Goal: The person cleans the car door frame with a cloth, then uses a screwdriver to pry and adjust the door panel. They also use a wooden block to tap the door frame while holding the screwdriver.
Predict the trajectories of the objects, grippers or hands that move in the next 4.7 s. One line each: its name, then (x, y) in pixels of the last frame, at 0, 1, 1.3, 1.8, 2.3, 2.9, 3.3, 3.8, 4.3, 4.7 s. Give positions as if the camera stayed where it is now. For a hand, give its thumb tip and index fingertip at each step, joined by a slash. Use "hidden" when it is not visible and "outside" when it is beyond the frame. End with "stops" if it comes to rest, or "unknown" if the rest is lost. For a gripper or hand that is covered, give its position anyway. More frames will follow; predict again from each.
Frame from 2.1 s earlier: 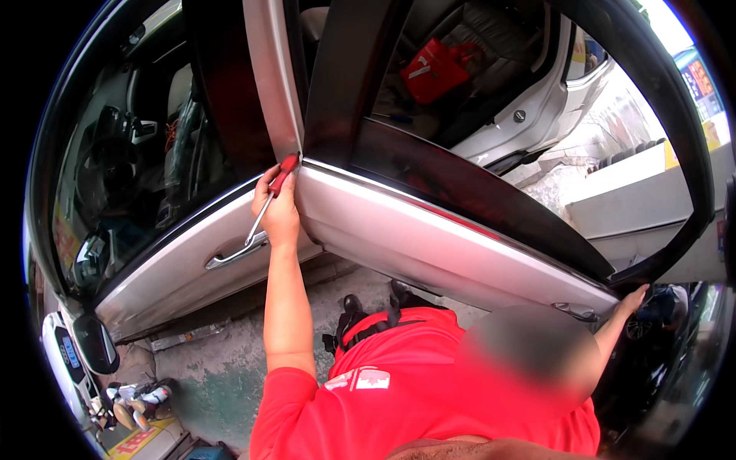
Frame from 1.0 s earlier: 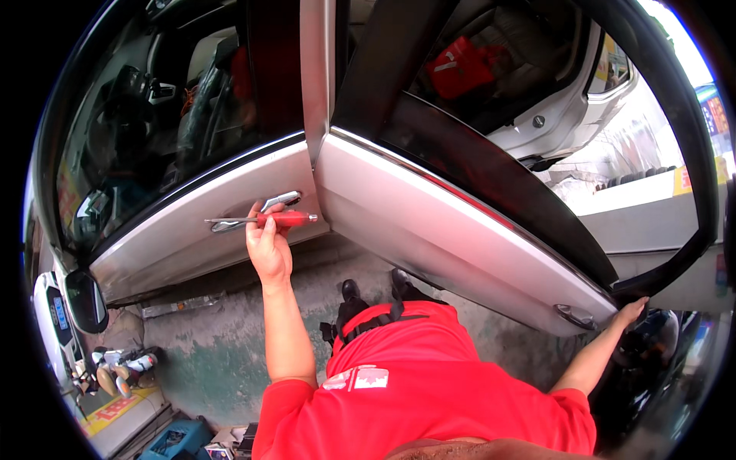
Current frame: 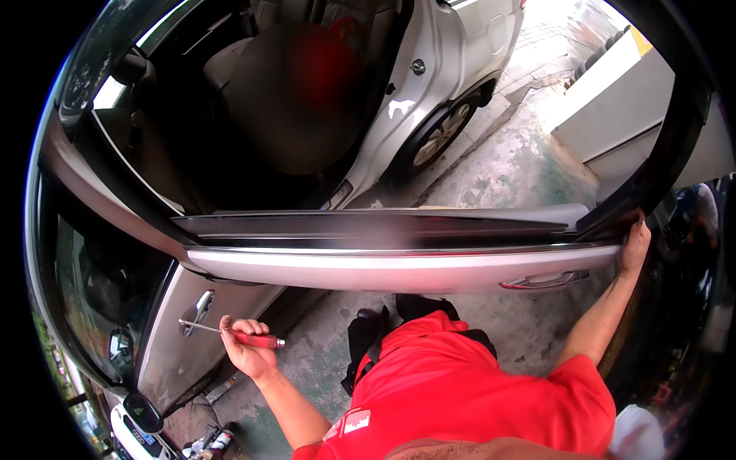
red-handled screwdriver: (244, 337) (653, 283) (619, 247) (554, 194) (383, 143) (297, 128) (294, 131) hidden hidden hidden
blue-handled screwdriver: hidden hidden hidden hidden hidden hidden hidden hidden (563, 211) (585, 246)
silver rear car door: (420, 251) (511, 246) (459, 255) (475, 238) (410, 270) (327, 329) (362, 354) (372, 322) (410, 285) (466, 288)
left hand: (222, 331)/(227, 316) (661, 280)/(670, 273) (612, 168)/(612, 160) (587, 195)/(581, 170) (602, 259)/(582, 282) (528, 295)/(524, 318) (564, 353)/(557, 366) (616, 341)/(593, 359) (576, 318)/(549, 323) (590, 286)/(568, 298)
right hand: (637, 220)/(626, 217) (618, 183)/(595, 192) (573, 173)/(556, 195) (548, 168)/(553, 180) (367, 142)/(379, 139) (305, 121)/(304, 116) (305, 125)/(305, 123) (284, 115)/(279, 111) (558, 222)/(573, 225) (584, 247)/(590, 262)

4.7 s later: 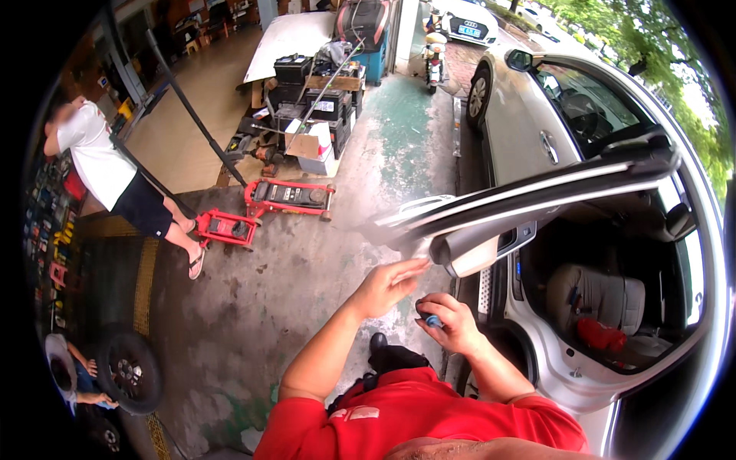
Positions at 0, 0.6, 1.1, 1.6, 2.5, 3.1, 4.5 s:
blue-handled screwdriver: (432, 321) (290, 275) (252, 170) (315, 124) (332, 61) (314, 85) (420, 99)
stained gray-blue cloth: (335, 52) (335, 52) (335, 52) (335, 52) (335, 52) (307, 82) (445, 108)
silver rear car door: (506, 219) (523, 240) (531, 257) (544, 220) stops
left hand: (415, 278)/(423, 260) (292, 273)/(296, 266) (257, 162)/(258, 167) (322, 118)/(323, 120) (338, 60)/(337, 63) (307, 83)/(316, 88) (414, 95)/(421, 103)
right hand: (424, 325)/(421, 308) (400, 294)/(399, 292) (459, 315)/(452, 302) (423, 268)/(420, 266) (418, 75)/(419, 79) (315, 75)/(316, 75) (412, 82)/(417, 84)

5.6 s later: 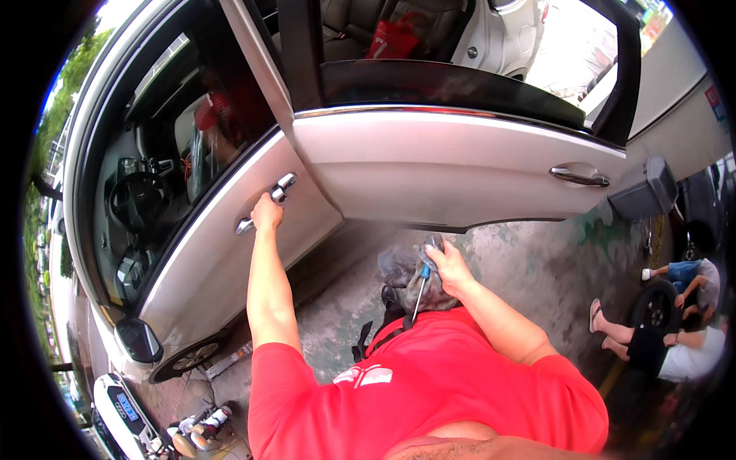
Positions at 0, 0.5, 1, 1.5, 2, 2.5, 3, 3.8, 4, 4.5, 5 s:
blue-handled screwdriver: (422, 285) (383, 238) (320, 221) hidden hidden hidden hidden hidden hidden hidden hidden
stained gray-blue cloth: (414, 271) (398, 199) (341, 141) (339, 178) (284, 142) (290, 127) (286, 120) (284, 120) (292, 121) (285, 115) (286, 113)
silver rear car door: (460, 127) (460, 127) (460, 127) (460, 127) (457, 150) (453, 158) (456, 165) (459, 183) (457, 187) (457, 184) (455, 176)
silver front car door: (213, 219) (208, 295) (245, 384) (174, 303) stops
left hand: (279, 205)/(271, 203) (316, 327)/(307, 325) (395, 379)/(389, 380) (324, 192)/(308, 181) (280, 140)/(267, 126) (280, 131)/(269, 129) (280, 128)/(268, 130) (283, 120)/(274, 122) (287, 119)/(275, 123) (281, 123)/(274, 121) (282, 125)/(268, 126)
right hand: (427, 247)/(426, 241) (368, 210)/(367, 206) (304, 191)/(303, 181) (343, 179)/(335, 172) (637, 186)/(636, 190) (633, 174)/(627, 177) (636, 179)/(630, 181) (646, 229)/(639, 229) (648, 237)/(640, 237) (646, 225)/(638, 225) (643, 204)/(635, 204)

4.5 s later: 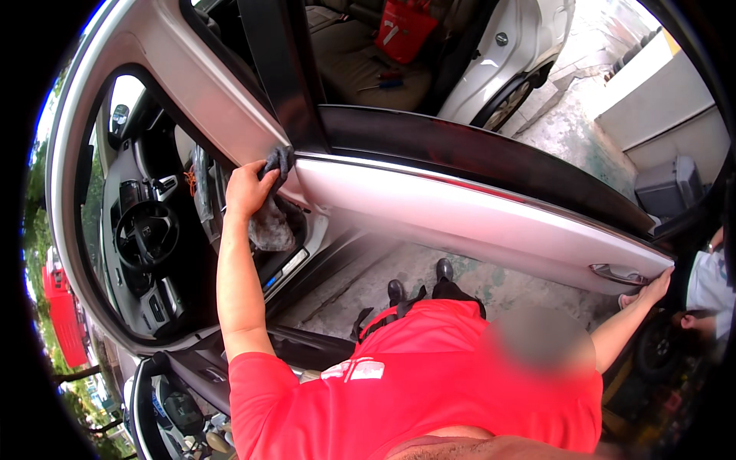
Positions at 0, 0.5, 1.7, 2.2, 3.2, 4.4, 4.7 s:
stained gray-blue cloth: (271, 207) (273, 210) (273, 211) (290, 215) (300, 207) (305, 201) (299, 201)
silver rear car door: (483, 195) (480, 185) (475, 177) (477, 172) (480, 202) (481, 226) (472, 233)
left hand: (275, 170)/(267, 164) (276, 171)/(261, 172) (277, 176)/(260, 177) (280, 173)/(266, 177) (280, 163)/(287, 171) (281, 157)/(291, 159) (278, 159)/(287, 161)
right hand: (673, 268)/(665, 262) (674, 243)/(666, 237) (672, 205)/(667, 202) (671, 204)/(666, 203) (672, 275)/(664, 270) (669, 303)/(664, 298) (667, 306)/(663, 302)

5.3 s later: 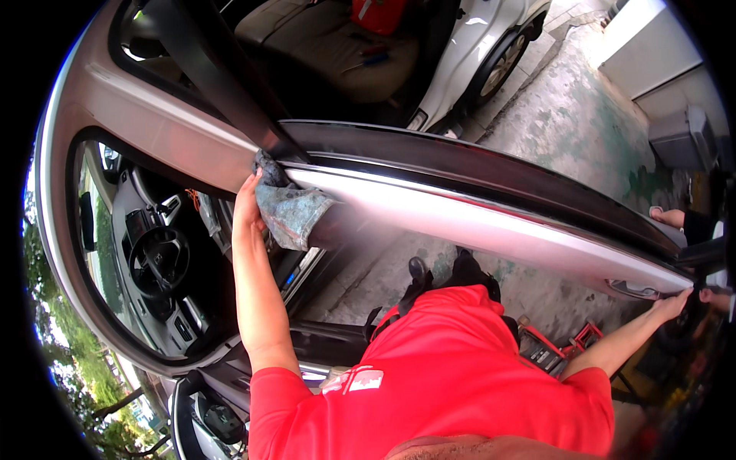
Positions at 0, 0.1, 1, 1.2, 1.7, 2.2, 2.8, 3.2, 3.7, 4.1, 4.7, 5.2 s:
stained gray-blue cloth: (289, 208) (289, 208) (287, 213) (291, 213) (290, 217) (285, 217) (293, 213) (284, 215) (283, 215) (288, 225) (263, 219) (259, 205)
silver rear car door: (489, 213) (487, 215) (489, 199) (491, 199) (490, 192) (490, 189) (493, 194) (490, 188) (488, 178) (490, 179) (494, 169) (491, 162)
left hand: (258, 168)/(269, 167) (260, 168)/(270, 167) (255, 169)/(266, 174) (265, 170)/(270, 176) (269, 171)/(270, 179) (269, 174)/(270, 179) (275, 169)/(257, 166) (258, 171)/(255, 163) (258, 169)/(258, 163) (258, 185)/(254, 174) (248, 184)/(244, 177) (260, 190)/(246, 189)
right hand: (690, 287)/(687, 281) (689, 295)/(685, 287) (695, 254)/(691, 246) (696, 255)/(692, 247) (698, 248)/(692, 240) (696, 246)/(690, 241) (696, 251)/(690, 247) (697, 247)/(691, 242) (698, 237)/(692, 235) (695, 267)/(688, 259) (696, 255)/(688, 247) (700, 218)/(692, 211)

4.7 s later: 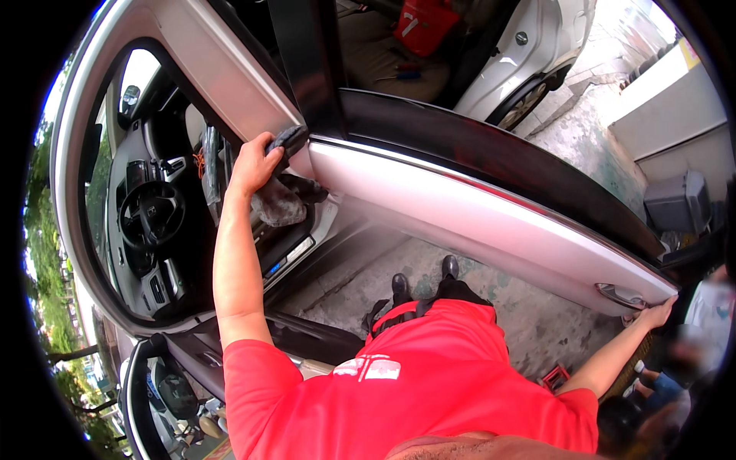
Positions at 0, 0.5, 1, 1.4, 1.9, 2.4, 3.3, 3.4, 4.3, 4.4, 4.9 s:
stained gray-blue cloth: (282, 186) (283, 171) (286, 165) (286, 165) (290, 159) (290, 159) (456, 378) (464, 404) (442, 414) (437, 396) (339, 305)
silver rear car door: (497, 198) (495, 192) (488, 192) (487, 186) (488, 175) (486, 162) (463, 114) (462, 104) (490, 137) (497, 149) (494, 151)
silver front car door: (198, 365) (198, 365) (198, 365) (198, 365) (198, 365) (198, 365) (198, 365) (198, 365) (274, 411) (274, 408) (227, 288)
left hand: (279, 149)/(275, 142) (288, 157)/(275, 153) (285, 155)/(275, 151) (282, 159)/(274, 149) (289, 161)/(275, 149) (286, 161)/(273, 149) (457, 381)/(444, 383) (449, 412)/(434, 421) (426, 420)/(409, 418) (423, 396)/(407, 391) (329, 309)/(301, 301)
right hand: (676, 297)/(669, 290) (684, 263)/(676, 258) (686, 241)/(679, 237) (684, 207)/(681, 211) (683, 201)/(677, 200) (680, 186)/(675, 184) (649, 134)/(648, 137) (646, 128)/(645, 131) (678, 183)/(670, 184) (680, 207)/(674, 206) (676, 211)/(669, 208)

